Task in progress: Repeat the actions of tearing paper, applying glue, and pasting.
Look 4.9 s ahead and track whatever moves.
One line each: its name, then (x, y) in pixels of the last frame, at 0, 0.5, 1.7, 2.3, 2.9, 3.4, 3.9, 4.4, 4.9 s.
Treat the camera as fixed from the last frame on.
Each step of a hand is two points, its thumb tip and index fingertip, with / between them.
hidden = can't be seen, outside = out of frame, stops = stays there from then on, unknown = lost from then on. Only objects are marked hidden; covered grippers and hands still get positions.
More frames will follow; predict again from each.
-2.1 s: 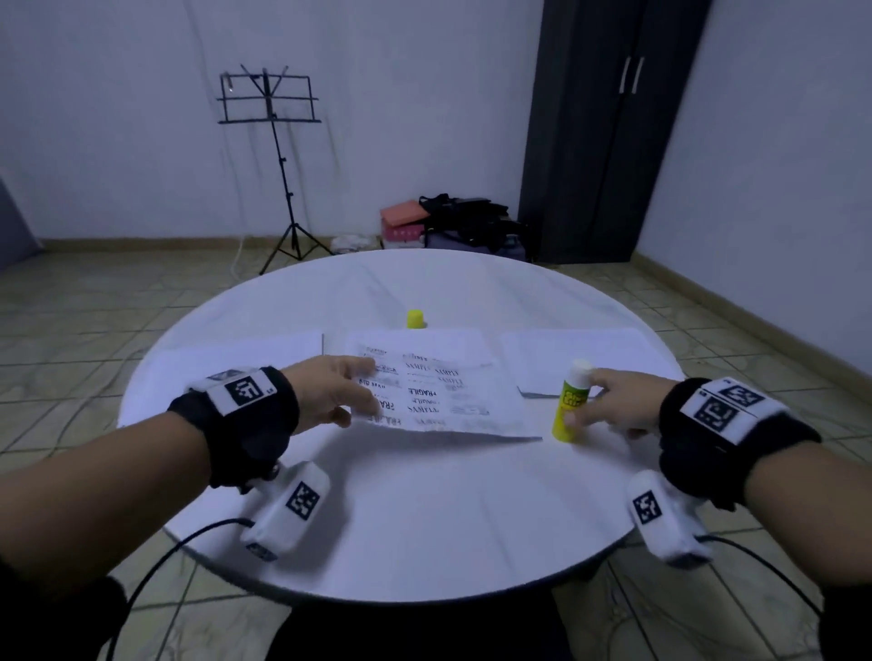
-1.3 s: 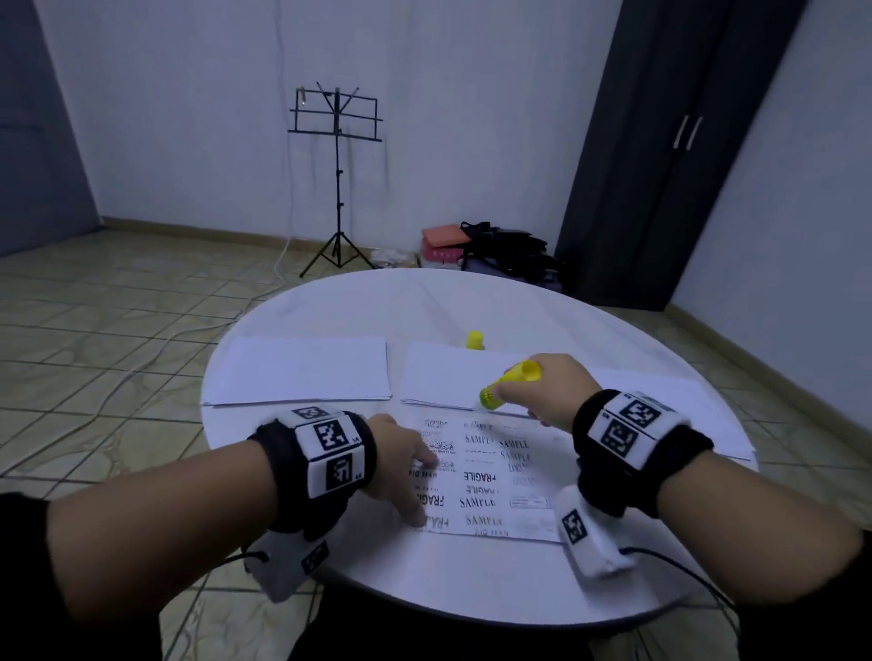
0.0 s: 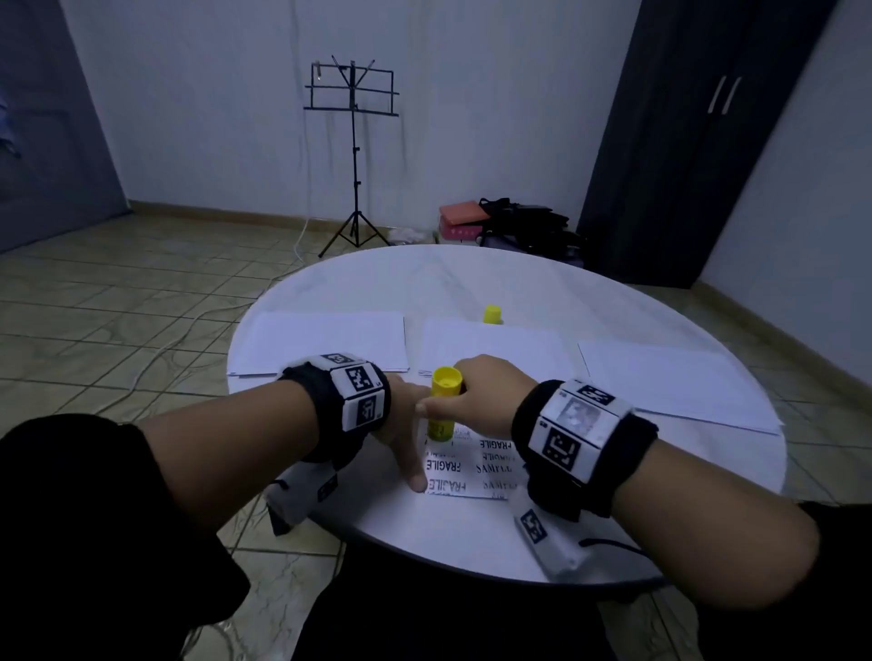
yellow glue stick: (443, 406) (581, 449) (638, 395) (625, 408) stops
paper sheet with printed words: (480, 461) (518, 447) (529, 447) (425, 438) stops
left hand: (422, 478)/(439, 412) (427, 486)/(452, 404) (427, 486)/(435, 416) (411, 444)/(403, 388) (268, 343)/(274, 338) (280, 356)/(275, 304) (276, 358)/(264, 296) (278, 357)/(266, 301) (272, 327)/(244, 318)
right hand: (411, 403)/(455, 405) (553, 445)/(577, 442) (620, 410)/(632, 386) (596, 476)/(624, 473) (346, 380)/(368, 375) (343, 369)/(365, 348) (345, 373)/(365, 356) (341, 378)/(365, 364) (341, 376)/(362, 362)

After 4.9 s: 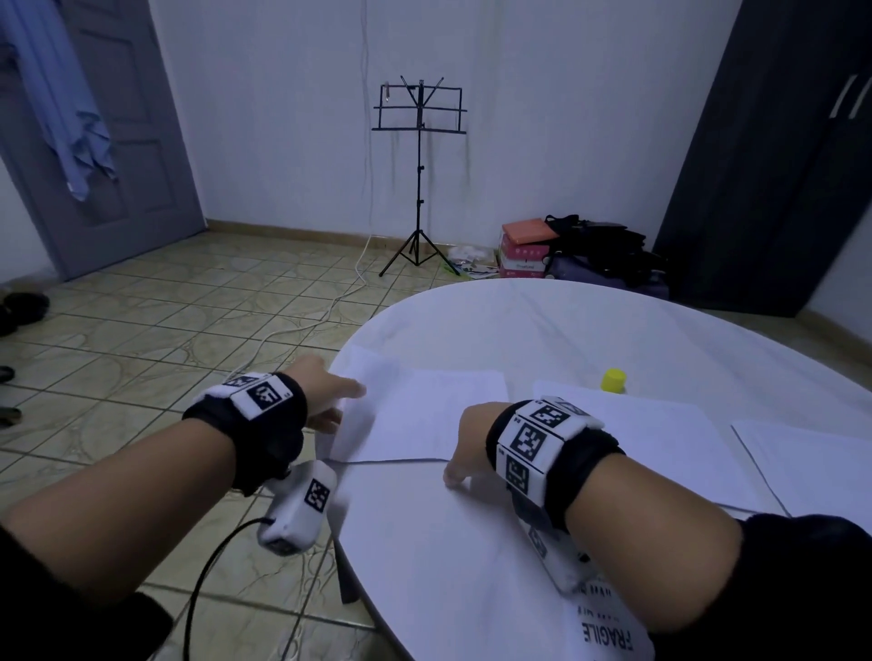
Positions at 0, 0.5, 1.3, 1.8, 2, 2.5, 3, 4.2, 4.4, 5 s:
blank white paper sheet: (413, 412) (417, 408) (424, 422) (417, 407) (409, 395) (445, 391) (431, 395) (553, 422) (642, 471) (736, 618)
left hand: (361, 395)/(328, 378) (380, 388)/(383, 390) (402, 368)/(406, 403) (406, 374)/(410, 415) (409, 386)/(403, 416) (324, 405)/(305, 418) (383, 394)/(378, 405) (458, 438)/(445, 422) (523, 494)/(511, 387) (600, 645)/(612, 611)
right hand: (448, 472)/(472, 455) (443, 471)/(481, 455) (377, 387)/(410, 394) (405, 396)/(412, 405) (389, 399)/(411, 412) (462, 387)/(454, 397) (398, 449)/(396, 453) (639, 451)/(636, 436) (764, 550)/(770, 534) outside

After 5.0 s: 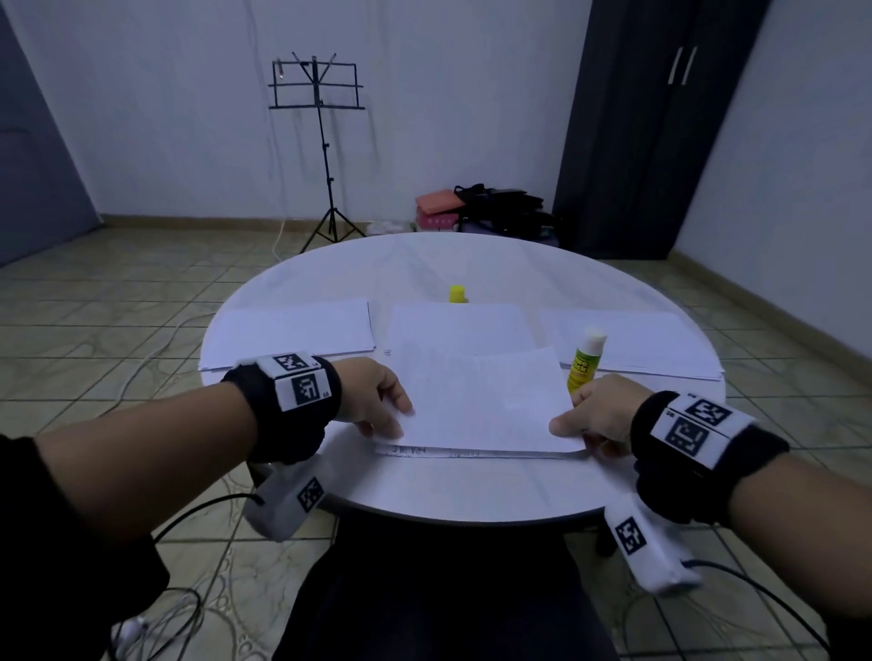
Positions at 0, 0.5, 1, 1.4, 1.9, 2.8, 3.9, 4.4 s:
blank white paper sheet: (480, 401) (476, 406) (475, 405) (475, 405) (475, 405) (507, 440) (426, 414) (431, 422)
left hand: (401, 436)/(408, 415) (400, 444)/(404, 423) (400, 447)/(404, 423) (399, 446)/(404, 425) (399, 447)/(403, 425) (562, 445)/(545, 394) (354, 471)/(373, 392) (347, 476)/(371, 388)
right hand: (552, 433)/(573, 422) (552, 442)/(567, 431) (554, 442)/(569, 430) (557, 441)/(576, 423) (559, 442)/(581, 422) (559, 446)/(558, 410) (423, 459)/(419, 427) (474, 459)/(455, 384)

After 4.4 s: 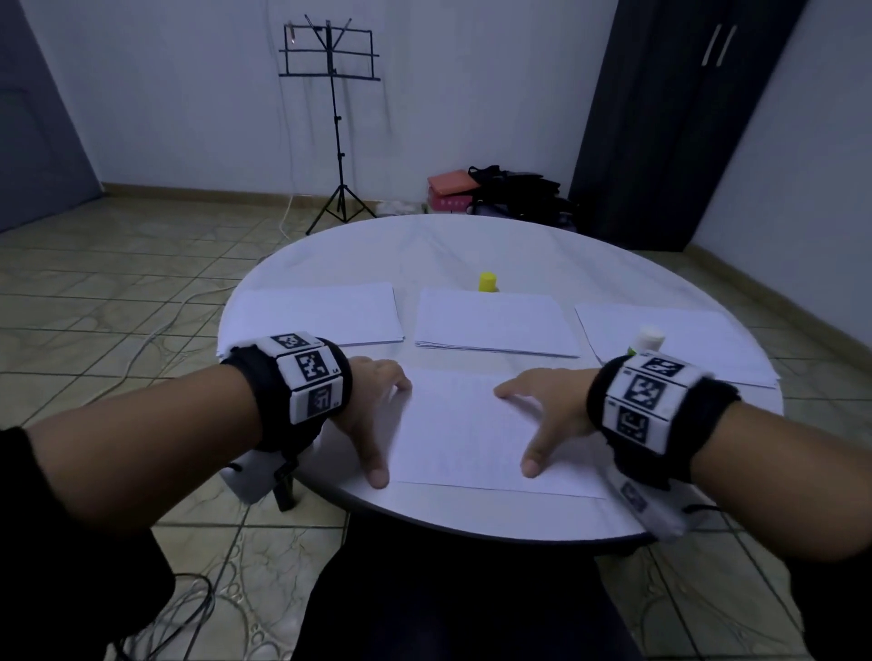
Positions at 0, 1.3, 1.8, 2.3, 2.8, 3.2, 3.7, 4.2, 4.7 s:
blank white paper sheet: (484, 429) (493, 385) (496, 298) (485, 314) (485, 301) stops
blank white paper sheet: (677, 341) (677, 341) (677, 341) (677, 341) (677, 341) (677, 341) (661, 335) (665, 329) (664, 325)
left hand: (383, 479)/(403, 382) (392, 391)/(412, 354) (424, 316)/(421, 293) (420, 342)/(423, 323) (539, 390)/(527, 361) (579, 356)/(559, 346) (614, 342)/(593, 288) (618, 322)/(613, 273) (612, 342)/(624, 329)
right hand: (521, 467)/(495, 382) (553, 426)/(553, 408) (533, 321)/(546, 316) (535, 343)/(539, 337) (557, 406)/(562, 407) (688, 406)/(692, 419) (686, 364)/(667, 359) (673, 363)/(669, 362) (667, 361)/(670, 357)

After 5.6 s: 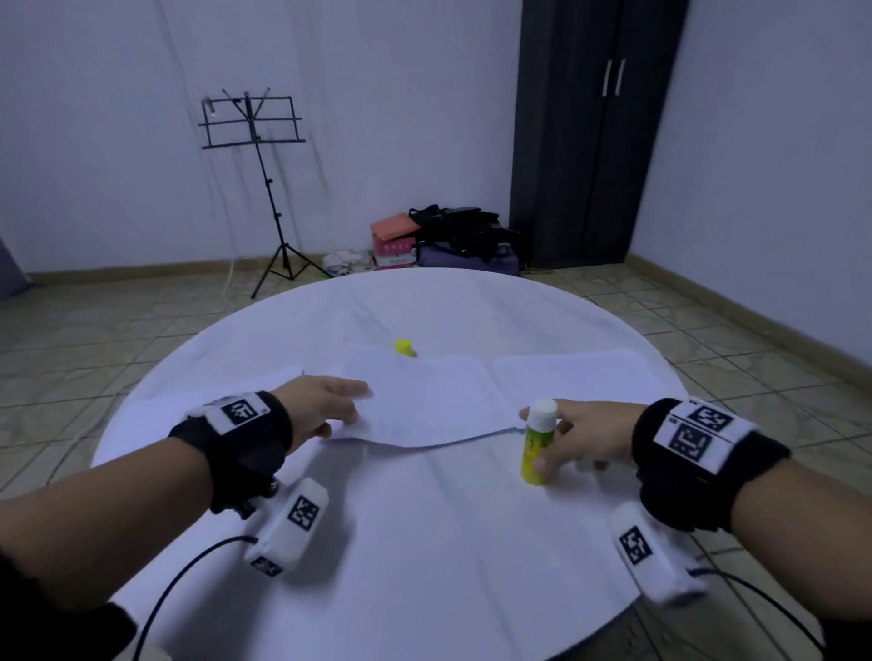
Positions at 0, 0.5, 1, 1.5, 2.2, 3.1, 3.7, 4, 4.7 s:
yellow glue stick: (538, 443) (508, 419) (363, 421) (394, 431) (334, 466) (507, 492) (529, 501) (561, 425) (546, 430)
blank white paper sheet: (422, 398) (410, 501) (400, 516) (415, 515) (403, 517) (438, 498) (434, 498) (433, 495) (431, 491)
left hand: (350, 421)/(370, 396) (321, 543)/(342, 493) (337, 576)/(341, 532) (344, 569)/(355, 512) (327, 597)/(329, 450) (320, 606)/(373, 484) (319, 607)/(371, 491) (314, 607)/(366, 487) (307, 595)/(354, 486)
right hand: (532, 474)/(521, 435) (499, 428)/(504, 432) (362, 418)/(377, 418) (390, 421)/(406, 416) (316, 454)/(344, 458) (485, 478)/(510, 480) (512, 502)/(535, 497) (558, 448)/(545, 426) (545, 498)/(579, 457)

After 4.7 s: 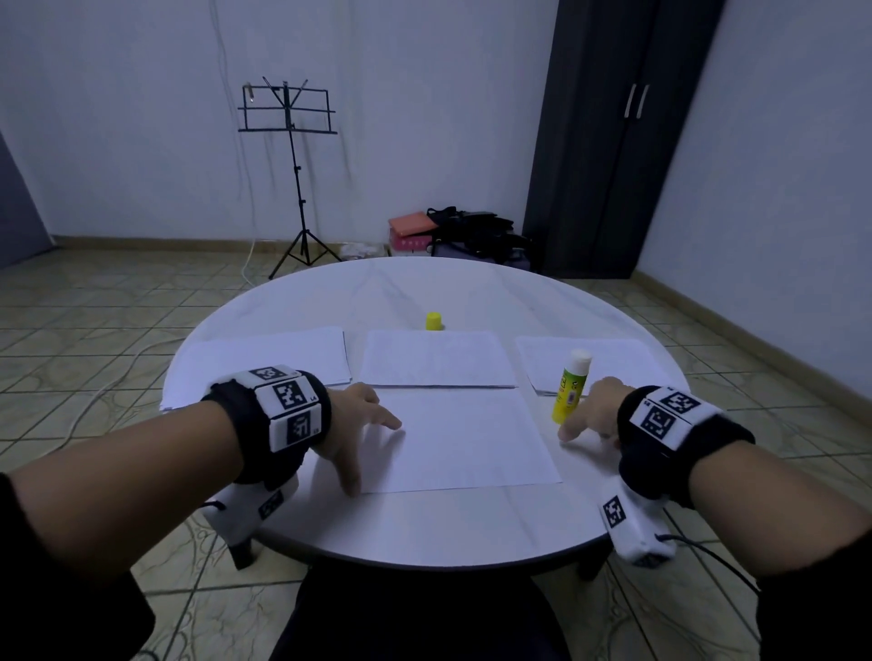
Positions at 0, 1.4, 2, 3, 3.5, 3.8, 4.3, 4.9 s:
blank white paper sheet: (456, 439) (455, 465) (455, 465) (455, 465) (455, 465) (455, 465) hidden hidden
blank white paper sheet: (259, 356) (251, 361) (251, 357) (292, 345) (409, 378) (450, 415) (456, 433) (455, 436)
left hand: (360, 495)/(396, 421) (219, 391)/(218, 329) (231, 354)/(223, 362) (256, 345)/(238, 371) (337, 405)/(335, 369) (370, 453)/(373, 434) (377, 469)/(380, 448) (377, 468)/(382, 450)
right hand: (561, 440)/(591, 413) (282, 380)/(295, 379) (263, 396)/(293, 374) (374, 330)/(359, 328) (503, 424)/(509, 404) (536, 456)/(556, 441) (546, 475)/(545, 457) (545, 474)/(548, 459)

